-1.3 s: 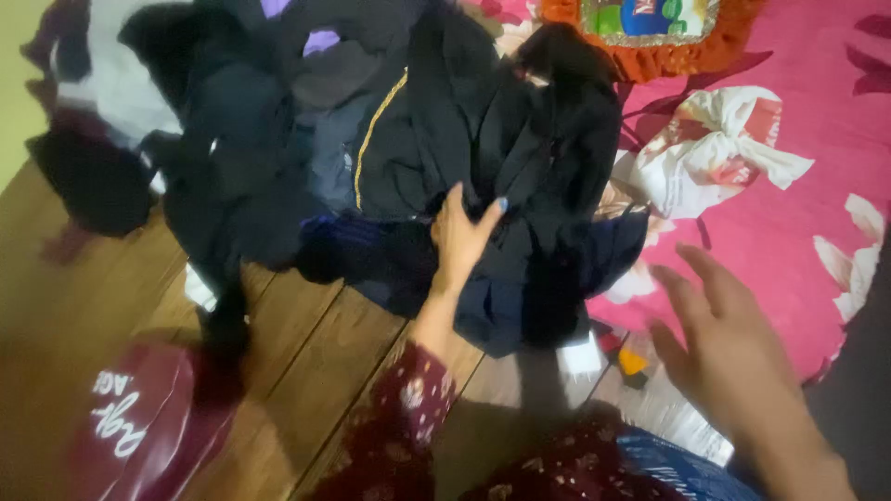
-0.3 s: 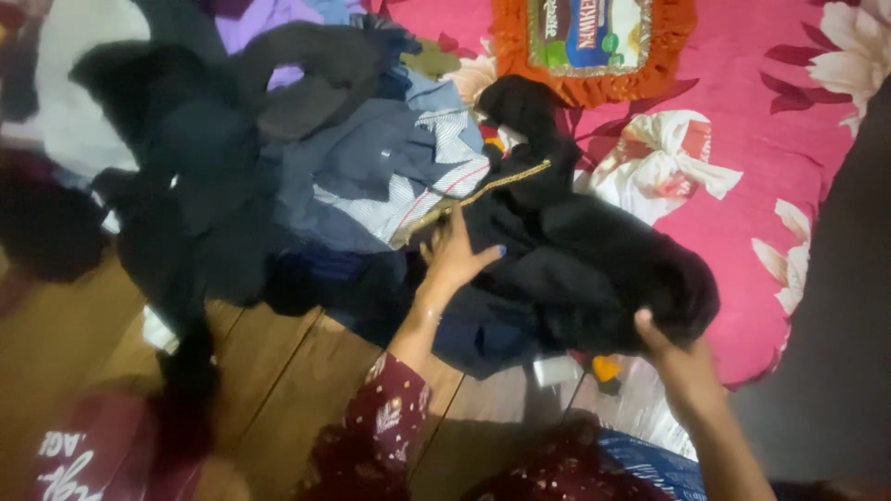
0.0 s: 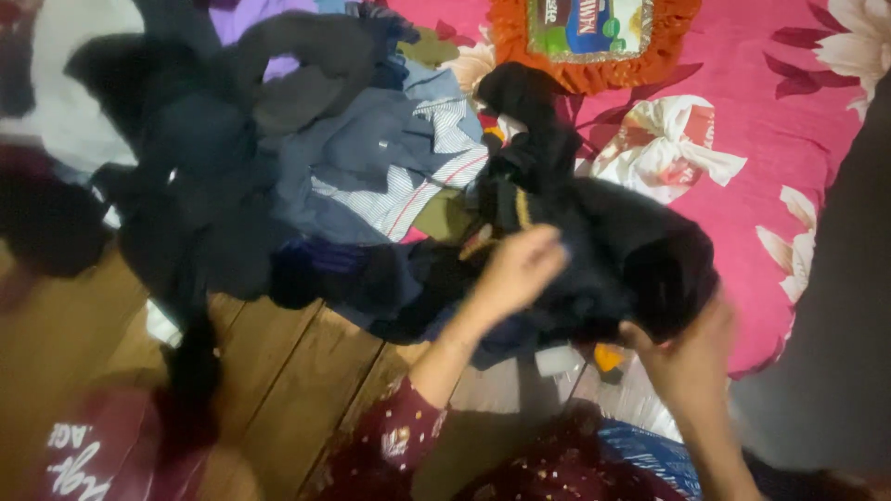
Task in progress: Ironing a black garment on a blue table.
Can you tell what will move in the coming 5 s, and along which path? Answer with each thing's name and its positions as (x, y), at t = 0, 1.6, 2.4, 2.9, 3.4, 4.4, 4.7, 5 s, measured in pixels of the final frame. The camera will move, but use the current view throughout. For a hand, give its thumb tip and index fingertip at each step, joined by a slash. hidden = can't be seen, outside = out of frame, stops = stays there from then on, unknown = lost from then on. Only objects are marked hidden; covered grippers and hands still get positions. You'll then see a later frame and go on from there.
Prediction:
black garment with gold trim: (606, 250) hidden (875, 260) (868, 247) outside outside outside outside
plain black garment: (526, 118) (529, 177) (419, 158) (439, 171) (439, 171) (383, 132) (535, 472) (535, 472)
navy blue garment: (432, 306) (432, 306) (432, 306) (432, 306) (459, 312) (572, 337) (571, 341) (587, 357)
left hand: (563, 256)/(549, 257) (498, 157)/(524, 146) (324, 93)/(304, 95) (560, 121)/(601, 77) unknown

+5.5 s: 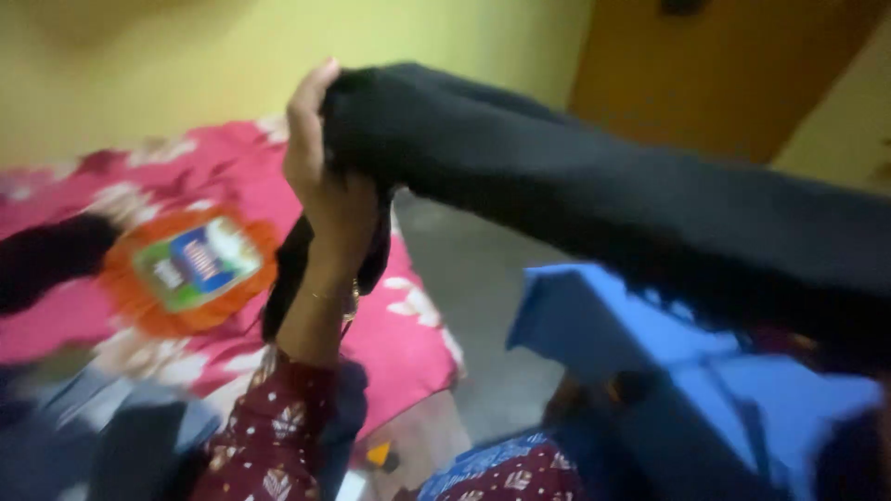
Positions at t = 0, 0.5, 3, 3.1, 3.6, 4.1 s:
black garment with gold trim: (599, 202) outside outside outside outside outside
navy blue garment: (341, 424) hidden (605, 458) stops
left hand: (366, 116)/(329, 68) (750, 314)/(780, 276) (675, 351)/(711, 350) (651, 341)/(721, 304) (698, 359)/(733, 344) outside

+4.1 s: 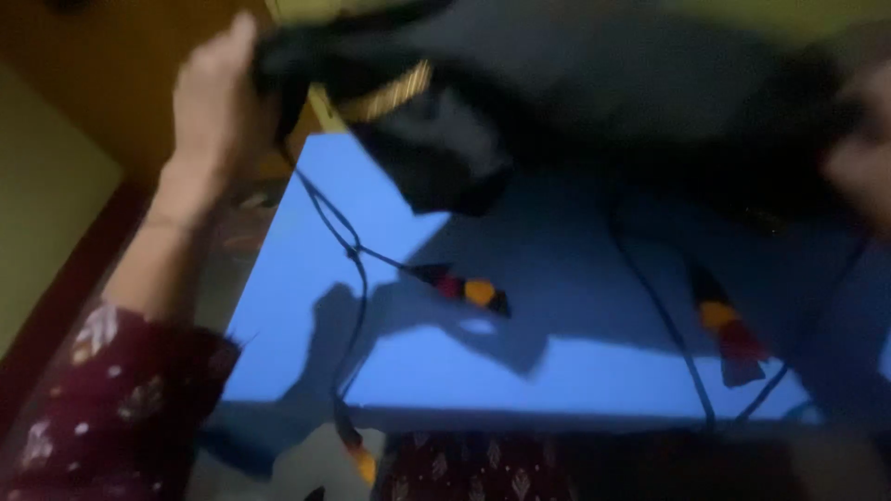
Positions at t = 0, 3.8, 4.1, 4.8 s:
black garment with gold trim: (585, 90) (548, 231) (540, 232) (490, 252)
left hand: (269, 78)/(253, 59) (230, 354)/(246, 322) (346, 379)/(342, 310) (704, 279)/(699, 274)

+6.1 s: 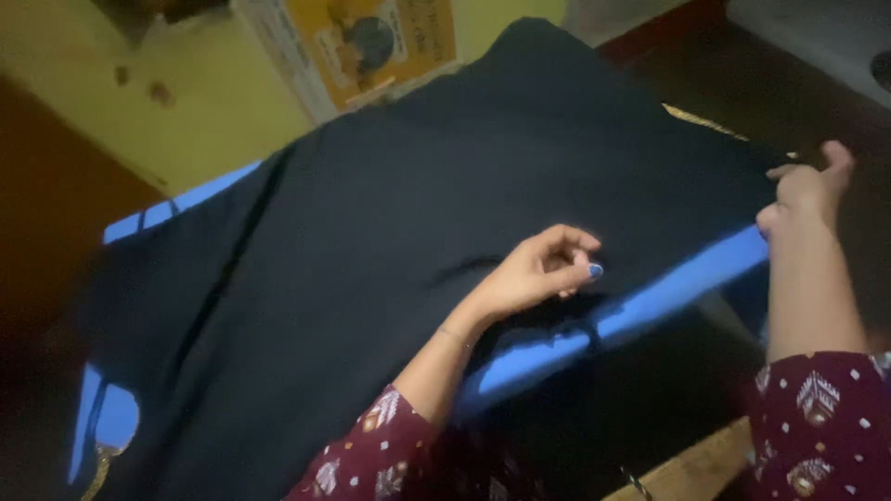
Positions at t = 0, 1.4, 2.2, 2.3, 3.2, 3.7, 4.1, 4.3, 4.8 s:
black garment with gold trim: (418, 250) (334, 306) (275, 340) (260, 337) (301, 328) (363, 316) (385, 307) (377, 300) (388, 298)
left hand: (588, 269)/(596, 246) (140, 425)/(143, 404) (70, 338)/(65, 335) (54, 327)/(52, 314) (143, 307)/(130, 276) (138, 318)/(121, 284) (158, 304)/(137, 257) (267, 262)/(246, 216) (286, 246)/(263, 205)
right hand: (791, 177)/(839, 142) (523, 223)/(515, 204) (280, 191)/(278, 178) (277, 191)/(277, 182) (285, 175)/(278, 169) (489, 115)/(494, 104) (502, 94)/(508, 86) (501, 93)/(503, 82) (549, 74)/(539, 60)

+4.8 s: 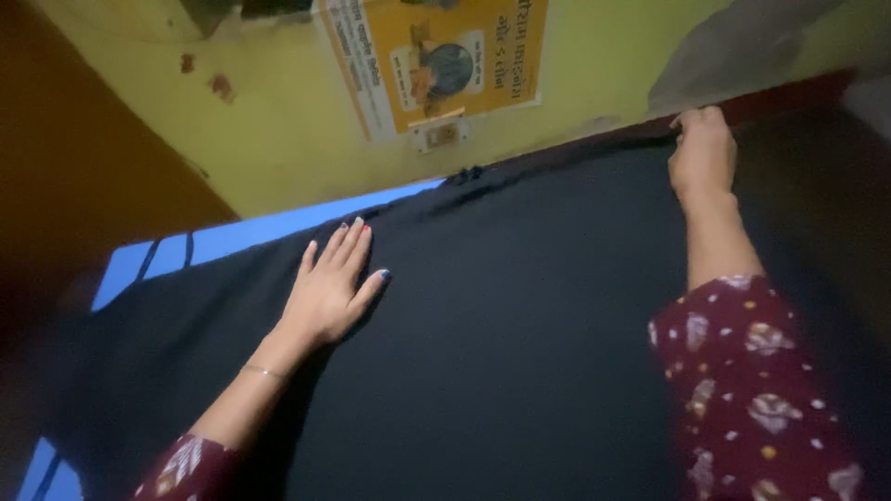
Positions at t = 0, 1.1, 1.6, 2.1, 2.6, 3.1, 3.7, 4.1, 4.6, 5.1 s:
black garment with gold trim: (466, 348) (480, 355) (485, 355) (488, 368) (476, 349) (476, 349) (476, 349) (476, 349) (325, 361) (320, 362)
left hand: (381, 276)/(364, 228) (507, 192)/(489, 160) (563, 175)/(554, 162) (585, 159)/(608, 143) (592, 270)/(608, 224) (548, 302)/(540, 250) (187, 477)/(173, 414) outside outside outside
right hand: (693, 138)/(683, 122) (778, 213)/(793, 228) (765, 221)/(819, 223) (784, 206)/(800, 174) (793, 215)/(808, 179) (671, 354)/(682, 287) (508, 424)/(509, 331) outside/(227, 448) outside outside

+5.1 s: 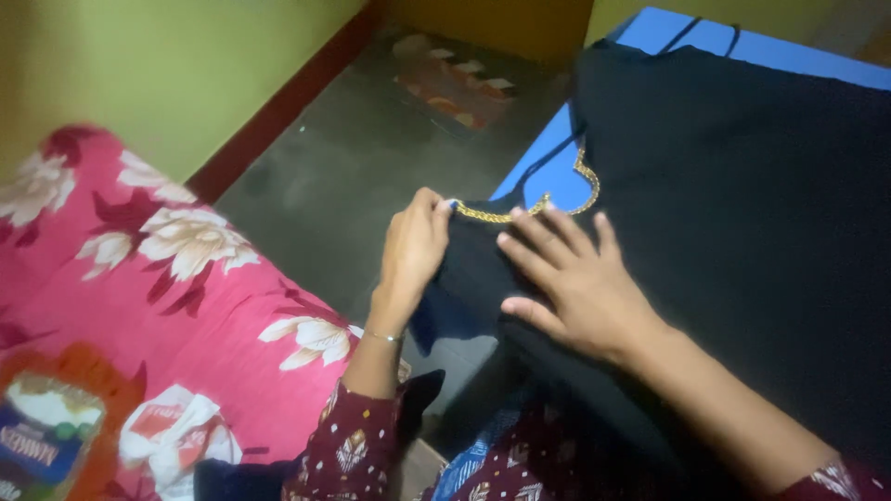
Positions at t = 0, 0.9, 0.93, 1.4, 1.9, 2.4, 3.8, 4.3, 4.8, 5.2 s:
black garment with gold trim: (731, 264) outside outside outside outside (762, 319) (770, 330) (799, 345) stops
left hand: (448, 204)/(442, 208) (609, 247)/(608, 228) (641, 259)/(640, 237) outside (643, 106)/(658, 93) (605, 84)/(602, 56) (765, 40)/(774, 26) (790, 78)/(839, 23) (763, 250)/(792, 199) outside
right hand: (508, 308)/(506, 241) (645, 378)/(658, 298) (668, 382)/(689, 304) outside outside (852, 107)/(868, 86) outside outside outside outside

